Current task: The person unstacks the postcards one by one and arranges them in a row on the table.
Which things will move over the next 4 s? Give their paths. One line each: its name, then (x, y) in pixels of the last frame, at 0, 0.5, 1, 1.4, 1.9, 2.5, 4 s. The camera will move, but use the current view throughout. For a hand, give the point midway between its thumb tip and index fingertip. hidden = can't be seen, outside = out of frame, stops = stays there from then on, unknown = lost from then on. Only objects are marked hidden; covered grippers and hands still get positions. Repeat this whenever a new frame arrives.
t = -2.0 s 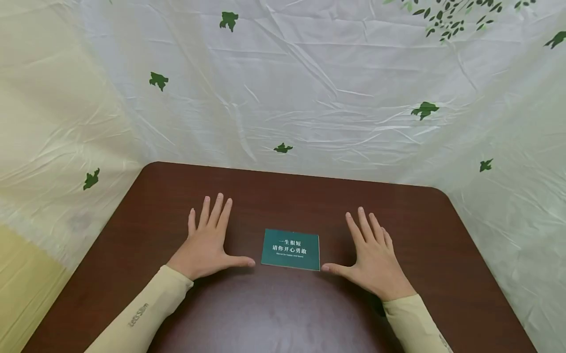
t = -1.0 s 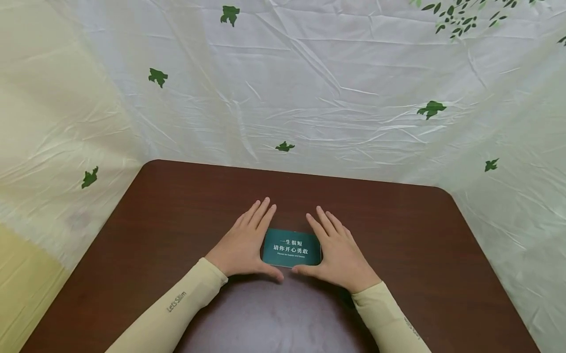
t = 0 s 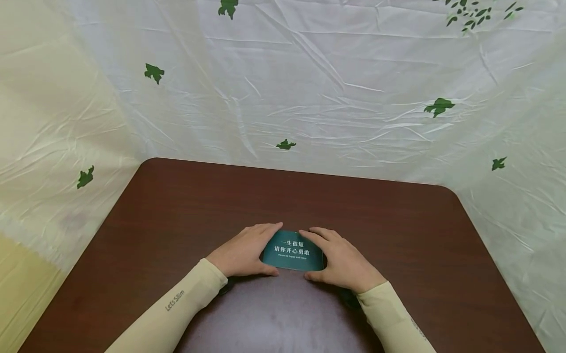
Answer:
green postcard with two horizontal lines of text: (292, 250) (293, 253) (291, 254) (278, 245) (231, 219) (209, 215) (207, 218)
left hand: (291, 246) (291, 245) (290, 246) (277, 238) (230, 214) (208, 210) (207, 211)
right hand: (311, 251) (313, 253) (312, 254) (300, 246) (254, 224) (231, 216) (227, 218)

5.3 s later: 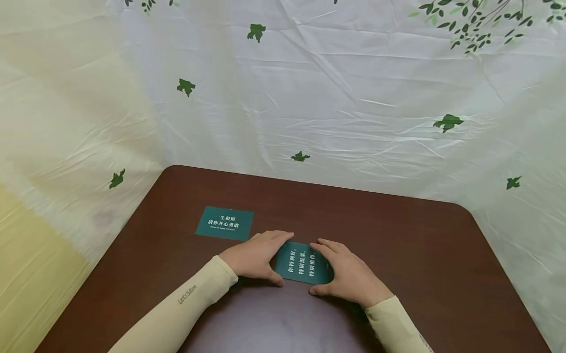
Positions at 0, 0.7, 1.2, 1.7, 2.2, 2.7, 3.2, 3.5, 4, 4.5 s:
green postcard with three lines of text: (302, 264) (300, 267) (298, 271) (297, 270) (285, 239) (277, 230) (276, 232) stops
left hand: (299, 255) (298, 259) (294, 261) (293, 260) (283, 232) (275, 223) (273, 225) stops
right hand: (318, 263) (319, 267) (316, 270) (316, 269) (303, 240) (294, 230) (293, 231) stops

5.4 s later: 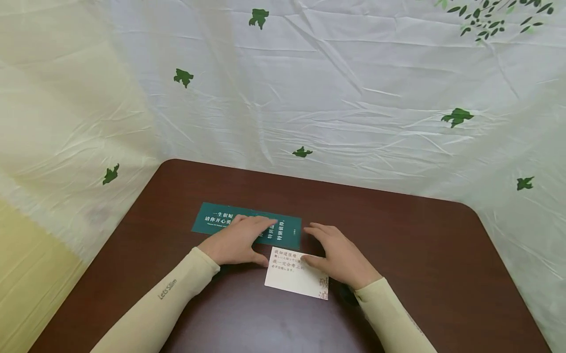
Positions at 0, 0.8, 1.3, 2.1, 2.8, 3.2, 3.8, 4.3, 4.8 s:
white postcard with red text: (297, 273) (297, 273) (281, 242) (281, 247) (288, 249) (311, 232) (325, 226) stops
left hand: (284, 240) (285, 252) (284, 252) (282, 252) (287, 248) (308, 231) (319, 223) stops
right hand: (313, 243) (308, 263) (309, 261) (308, 263) (314, 257) (334, 239) (345, 231) stops

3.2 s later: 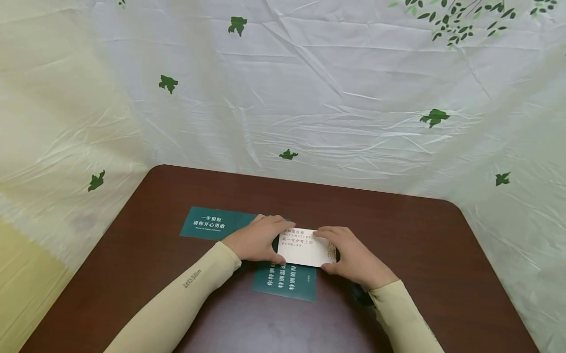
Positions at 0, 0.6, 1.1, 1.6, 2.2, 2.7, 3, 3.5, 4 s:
white postcard with red text: (307, 247) (316, 237) stops
left hand: (301, 242) (311, 231) (309, 233) (309, 233) (309, 233) (308, 236) stops
right hand: (328, 248) (337, 237) stops

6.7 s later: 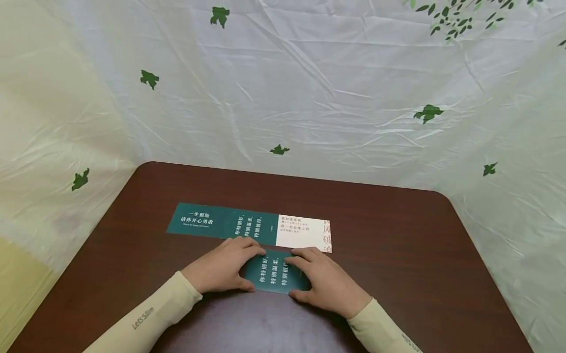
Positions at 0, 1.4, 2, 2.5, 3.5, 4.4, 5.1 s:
green postcard with three lines of text: (277, 271) (275, 272) (301, 254) (355, 230) (360, 231) stops
left hand: (271, 268) (271, 269) (296, 251) (350, 227) (355, 228) (343, 220) (284, 260)
right hand: (296, 273) (294, 275) (319, 256) (371, 232) (375, 233) (352, 233) (296, 263)

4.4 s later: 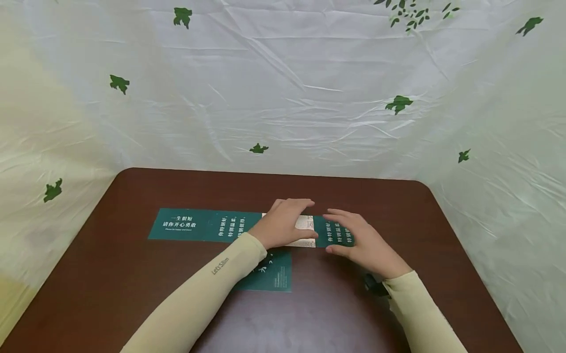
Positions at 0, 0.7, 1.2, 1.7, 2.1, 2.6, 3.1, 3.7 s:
left hand: (324, 219) (264, 263) (259, 268) stops
right hand: (333, 232) (276, 265) (280, 273) stops

